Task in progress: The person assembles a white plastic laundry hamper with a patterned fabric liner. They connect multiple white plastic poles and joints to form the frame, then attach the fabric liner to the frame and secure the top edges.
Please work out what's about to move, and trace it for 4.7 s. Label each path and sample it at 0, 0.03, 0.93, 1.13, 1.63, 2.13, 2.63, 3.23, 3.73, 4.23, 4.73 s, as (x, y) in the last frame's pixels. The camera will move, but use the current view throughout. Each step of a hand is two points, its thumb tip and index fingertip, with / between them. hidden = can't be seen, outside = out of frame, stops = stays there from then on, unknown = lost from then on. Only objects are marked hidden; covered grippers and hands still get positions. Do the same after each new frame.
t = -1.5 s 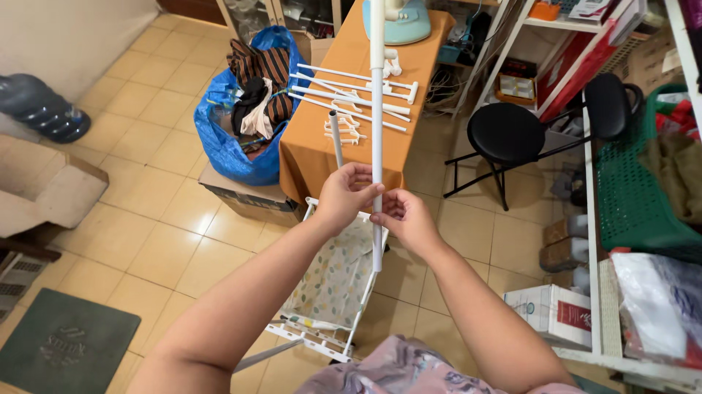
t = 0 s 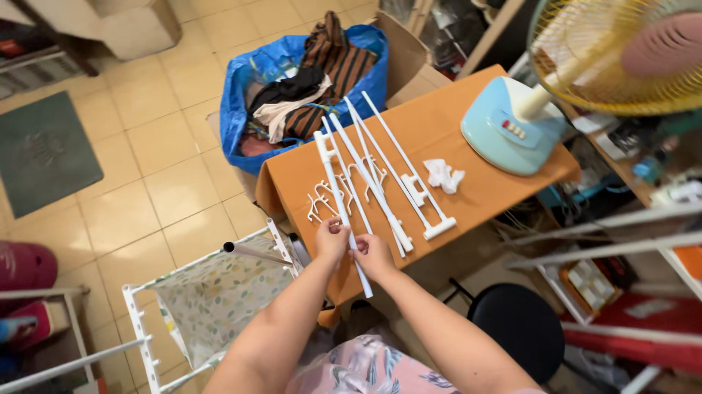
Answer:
left hand: (348, 227)/(341, 220) (347, 227)/(341, 220) (349, 231)/(339, 222) (350, 231)/(339, 223) (346, 229)/(338, 224) (331, 248)/(328, 240) (262, 296)/(261, 284) (272, 302)/(275, 289) (333, 212)/(328, 204) (335, 176)/(322, 170) (336, 177)/(327, 171)
right hand: (352, 252)/(354, 244) (352, 251)/(354, 243) (358, 249)/(360, 236) (359, 250)/(360, 237) (360, 247)/(361, 234) (350, 252)/(350, 242) (282, 301)/(282, 292) (283, 306)/(284, 295) (354, 206)/(356, 195) (343, 173)/(340, 157) (339, 165)/(336, 161)

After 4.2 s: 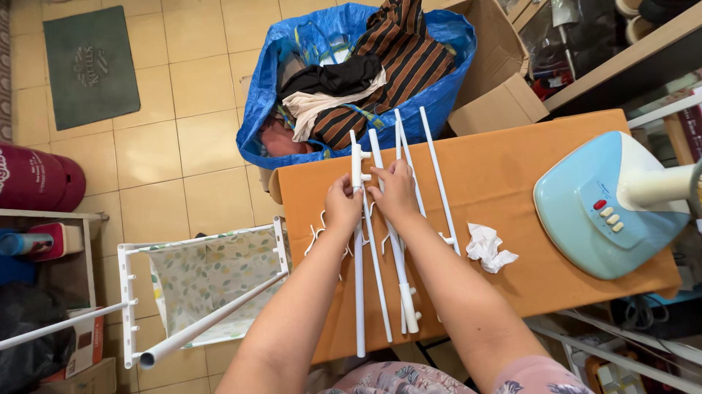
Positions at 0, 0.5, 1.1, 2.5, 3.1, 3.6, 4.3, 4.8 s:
long plain white pole: (215, 316) (215, 316) (215, 316) (250, 295) (220, 302) (223, 298) (288, 276) (282, 264)
left hand: (360, 187)/(348, 174) (361, 191)/(353, 179) (358, 191)/(349, 179) (263, 324)/(259, 300) (268, 295)/(260, 274) (302, 319)/(293, 297) (297, 313)/(298, 290) (294, 330)/(294, 293)
right hand: (370, 190)/(372, 169) (368, 180)/(366, 175) (364, 186)/(365, 164) (249, 292)/(256, 274) (220, 307)/(220, 296) (216, 309)/(220, 297) (253, 304)/(251, 296) (247, 299)/(248, 290)

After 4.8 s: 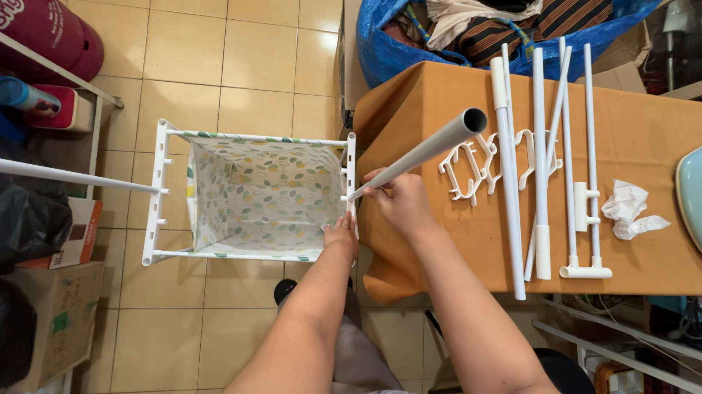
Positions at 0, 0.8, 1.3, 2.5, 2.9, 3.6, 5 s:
long plain white pole: (82, 178) (82, 178) (82, 178) (176, 86) (26, 19) (156, 64) (591, 175)
long plain white pole: (414, 159) (371, 159) stops
left hand: (350, 254)/(353, 218) (175, 230)/(161, 222) (153, 210)/(156, 188) (158, 208)/(163, 184) (155, 212)/(158, 189) (106, 206)/(161, 201) (584, 230)/(585, 207)
right hand: (365, 188)/(368, 177) (271, 238)/(272, 223) (69, 159)/(82, 116) (62, 124)/(100, 155) outside/(2, 80) (83, 109)/(103, 73) (594, 191)/(580, 192)

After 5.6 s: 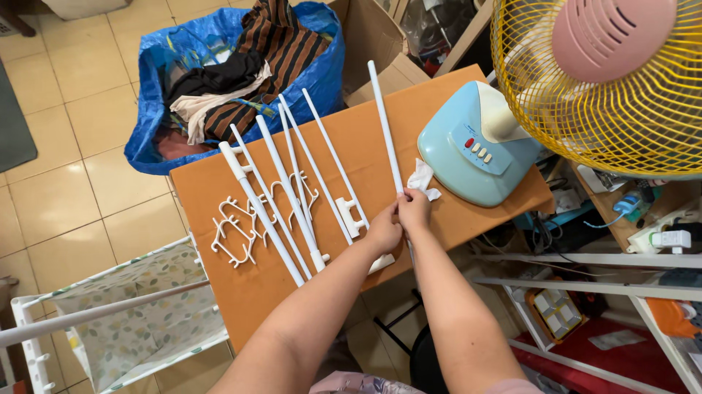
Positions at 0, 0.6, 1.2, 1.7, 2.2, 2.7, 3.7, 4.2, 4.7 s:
long plain white pole: (104, 311) (104, 311) (104, 311) (201, 263) (225, 236) (167, 272) (214, 240) (212, 232) (208, 226)
left hand: (396, 227)/(398, 204) (392, 223)/(390, 202) (208, 313)/(193, 300) (231, 300)/(213, 286) (234, 292)/(217, 276) (227, 280)/(214, 272) (235, 300)/(213, 276) stops
right hand: (396, 188)/(398, 186) (393, 192)/(399, 187) (187, 298)/(184, 272) (204, 288)/(214, 269) (204, 266)/(211, 283) (183, 281)/(188, 292) (184, 284)/(203, 289) (182, 280)/(200, 289) (184, 271)/(192, 285)

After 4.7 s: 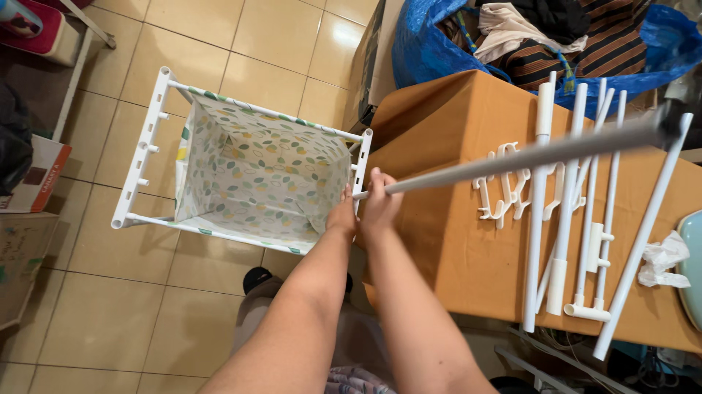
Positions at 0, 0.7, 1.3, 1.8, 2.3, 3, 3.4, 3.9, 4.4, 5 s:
long plain white pole: (516, 161) (453, 158) (606, 246) (697, 247) (659, 233) stops
white hamper with leaf-patterned liner: (254, 172) (254, 172) (254, 172) (254, 172) (254, 172) (254, 172) (254, 172) (254, 172) (254, 172) (300, 165)
left hand: (351, 216)/(344, 179) (375, 232)/(393, 219) (549, 308)/(550, 307) (630, 325)/(623, 321) (600, 280)/(585, 271) (569, 239)/(566, 230) (316, 174)/(318, 165) (281, 217)/(287, 209) (248, 206)/(250, 197) (192, 183)/(175, 164)
right hand: (377, 169)/(371, 188) (437, 192)/(445, 158) (581, 296)/(579, 257) (647, 302)/(649, 286) (607, 271)/(612, 264) (644, 301)/(648, 292) (535, 255)/(535, 244) (380, 239)/(379, 231) (335, 219)/(334, 212) (274, 195)/(290, 180)

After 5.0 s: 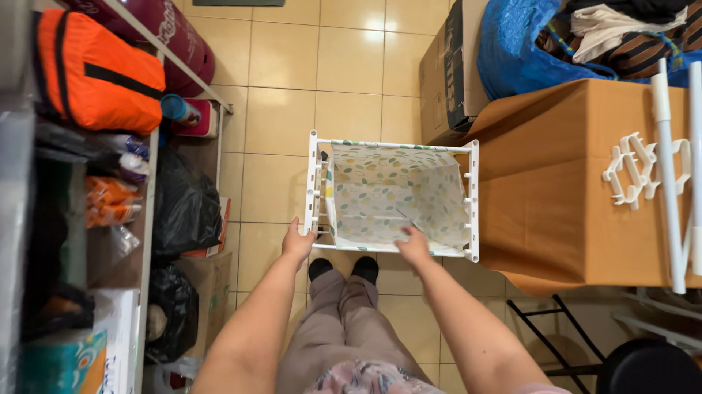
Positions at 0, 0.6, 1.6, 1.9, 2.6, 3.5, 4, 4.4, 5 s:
white hamper with leaf-patterned liner: (393, 197) (387, 198) (471, 125) (498, 123) (391, 187) (443, 186) (431, 235) (406, 219) (366, 154)
left hand: (314, 233)/(295, 217) (313, 224)/(305, 213) (175, 27)/outside outside (322, 44)/(352, 23) (431, 98)/(448, 77) (404, 186)/(400, 201) (339, 205)/(345, 208) (329, 197)/(326, 195)
right hand: (389, 234)/(398, 218) (457, 219)/(470, 209) outside outside (415, 285)/(392, 252) (449, 273)/(465, 259) (397, 221)/(409, 216) (355, 231)/(354, 230) (336, 211)/(335, 210)

